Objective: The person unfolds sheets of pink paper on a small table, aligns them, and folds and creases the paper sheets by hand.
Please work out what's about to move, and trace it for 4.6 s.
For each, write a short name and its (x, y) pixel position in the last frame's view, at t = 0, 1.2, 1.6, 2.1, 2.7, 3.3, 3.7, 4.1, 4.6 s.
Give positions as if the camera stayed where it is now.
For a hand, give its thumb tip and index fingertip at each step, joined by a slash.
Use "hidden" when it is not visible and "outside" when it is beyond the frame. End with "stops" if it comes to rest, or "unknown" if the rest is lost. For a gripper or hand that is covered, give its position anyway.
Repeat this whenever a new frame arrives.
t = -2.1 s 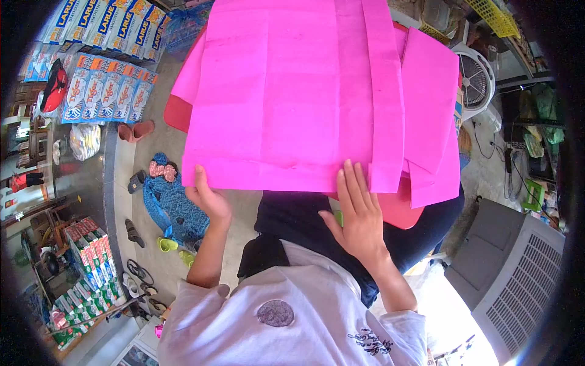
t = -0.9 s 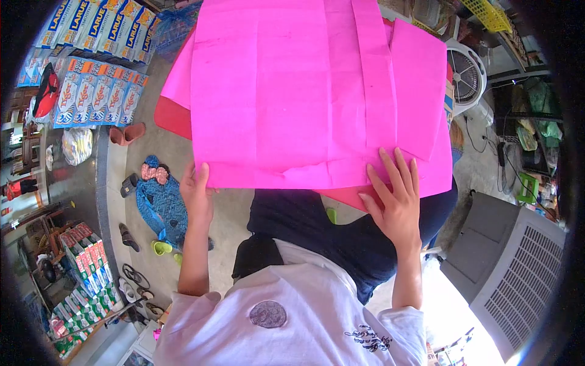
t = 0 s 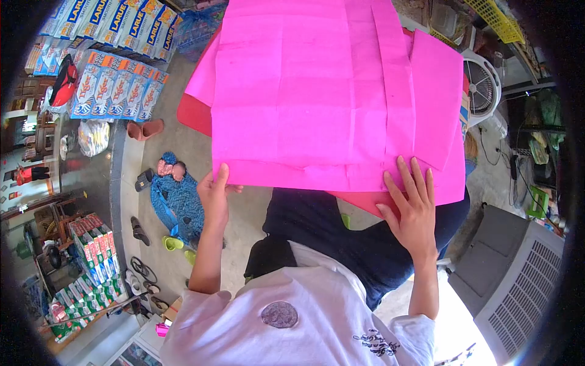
large pink paper sheet: (311, 96) (303, 89) (342, 79) (343, 77) (348, 95) (348, 87) (346, 89) (343, 91) (310, 80)
left hand: (224, 165)/(231, 165) (243, 181)/(240, 190) (349, 194)/(336, 178) outside (328, 7)/outside (298, 187)/(296, 180) (303, 195)/(302, 190) (303, 202)/(302, 192) (299, 200)/(301, 193)
right hand: (381, 205)/(390, 176) (273, 202)/(273, 190) (314, 189)/(315, 193) (330, 190)/(315, 199) (368, 222)/(375, 212) (413, 186)/(421, 189) (409, 187)/(417, 192) (405, 187)/(409, 186) (309, 200)/(311, 190)

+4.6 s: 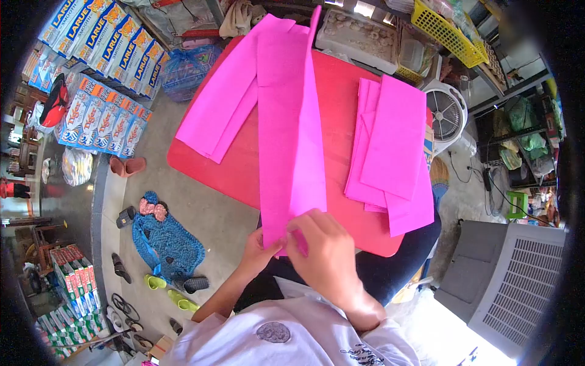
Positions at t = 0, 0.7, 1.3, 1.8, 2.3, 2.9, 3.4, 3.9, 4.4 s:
large pink paper sheet: (291, 133) (297, 138) (301, 151) (301, 158) (309, 177) (308, 166) (307, 155) stops
left hand: (283, 238)/(284, 232) (277, 222)/(287, 223) (284, 247)/(289, 239) (275, 228)/(294, 213) (285, 227)/(285, 220) (284, 115)/(300, 122) (302, 102)/(306, 104) (310, 91)/(306, 90) (332, 93)/(322, 93)
right hand: (295, 237)/(296, 228) (295, 233)/(299, 204) (357, 239)/(344, 217) (347, 256)/(336, 243) (365, 241)/(356, 215) (325, 172)/(318, 168) (322, 169)/(313, 170) (315, 224)/(320, 214) (315, 221)/(325, 212)

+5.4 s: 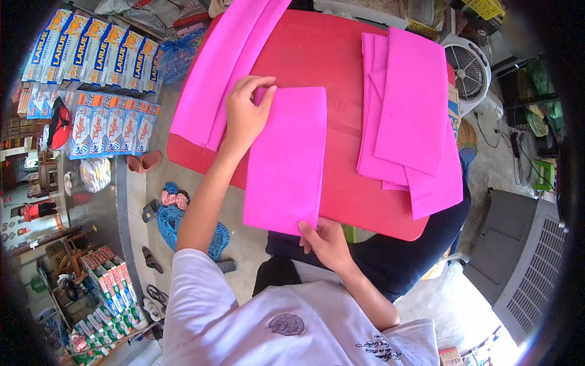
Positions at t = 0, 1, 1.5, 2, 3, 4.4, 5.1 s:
large pink paper sheet: (286, 160) (293, 162) (296, 161) (297, 162) (293, 161) (294, 163) (304, 153)
left hand: (273, 88)/(271, 78) (254, 215)/(266, 213) (241, 226)/(248, 214) (256, 224)/(249, 206) (253, 220)/(259, 219) (269, 192)/(285, 194) (312, 170)/(312, 127)
right hand: (301, 224)/(297, 233) (302, 234)/(293, 231) (305, 231)/(296, 229) (306, 231)/(298, 230) (307, 228)/(298, 226) (340, 224)/(336, 211) (361, 199)/(371, 164)

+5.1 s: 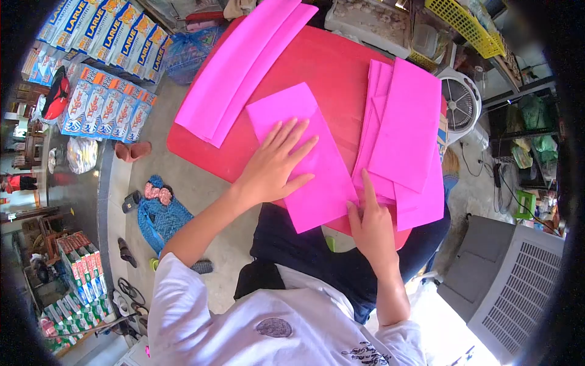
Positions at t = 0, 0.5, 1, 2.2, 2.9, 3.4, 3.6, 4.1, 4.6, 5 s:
large pink paper sheet: (306, 160) (306, 159) (305, 160) (306, 159) (305, 154) (306, 154) (304, 153) (297, 177) (289, 184) (294, 169)
folded pink paper sheet: (407, 124) (407, 124) (407, 124) (407, 124) (407, 124) (407, 124) (407, 124) (407, 124) (408, 124) (388, 142)
left hand: (311, 176)/(317, 137) (309, 174)/(318, 136) (313, 175)/(319, 135) (311, 173)/(317, 134) (311, 119)/(309, 78) (305, 131)/(306, 91) (294, 116)/(294, 83) (256, 196)/(271, 199) (273, 188)/(272, 182) (272, 160)/(273, 147)
right hand: (353, 207)/(364, 177) (284, 230)/(299, 185) (330, 242)/(354, 208) (299, 229)/(308, 199) (290, 216)/(316, 171) (289, 217)/(316, 170) (289, 227)/(313, 175) (303, 253)/(293, 228) (424, 155)/(435, 163) (402, 158)/(410, 163)

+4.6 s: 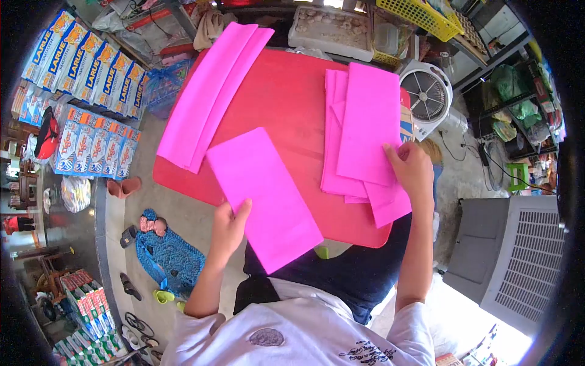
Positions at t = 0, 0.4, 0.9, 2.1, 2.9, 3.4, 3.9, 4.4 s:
large pink paper sheet: (264, 199) (266, 184) (272, 129) hidden hidden hidden hidden hidden
folded pink paper sheet: (370, 124) (346, 144) (265, 201) (269, 186) (281, 182) (283, 174) stops
left hand: (250, 204)/(249, 199) (244, 178)/(245, 167) (232, 175)/(241, 167) (245, 178)/(246, 174) (254, 159)/(257, 148) (242, 127)/(246, 120) (230, 128)/(239, 124) (227, 134)/(237, 127)
right hand: (389, 149)/(403, 154) (360, 156)/(368, 159) (296, 221)/(303, 224) (301, 212)/(316, 199) (299, 181)/(295, 177) (315, 198)/(324, 193) (329, 215)/(333, 206) (331, 224)/(341, 221)

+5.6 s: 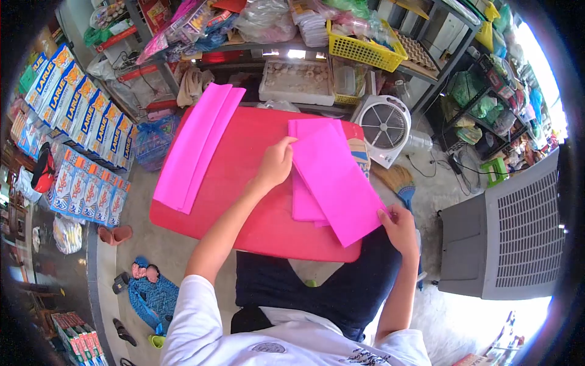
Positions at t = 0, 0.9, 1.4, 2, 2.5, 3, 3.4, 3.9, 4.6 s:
folded pink paper sheet: (338, 183) (338, 167) (325, 166) (327, 168) (317, 167) (324, 159) hidden hidden hidden
stack of folded pink papers: (307, 201) (307, 201) (307, 201) (315, 172) (320, 171) (323, 165) (308, 166) (265, 199) (283, 194)
left hand: (290, 146)/(294, 142) (290, 146)/(288, 143) (298, 156)/(289, 159) (308, 161)/(300, 162) (313, 155)/(310, 158) (315, 163)/(313, 158) (282, 187)/(278, 170) (254, 207)/(196, 144) (279, 201)/(273, 178)
right hand: (380, 213)/(386, 217) (372, 195)/(372, 198) (357, 183)/(366, 182) (343, 181)/(356, 179) (340, 184)/(348, 179) (343, 178)/(347, 167) (347, 191)/(354, 177) (312, 183)/(306, 176) (318, 195)/(317, 182)

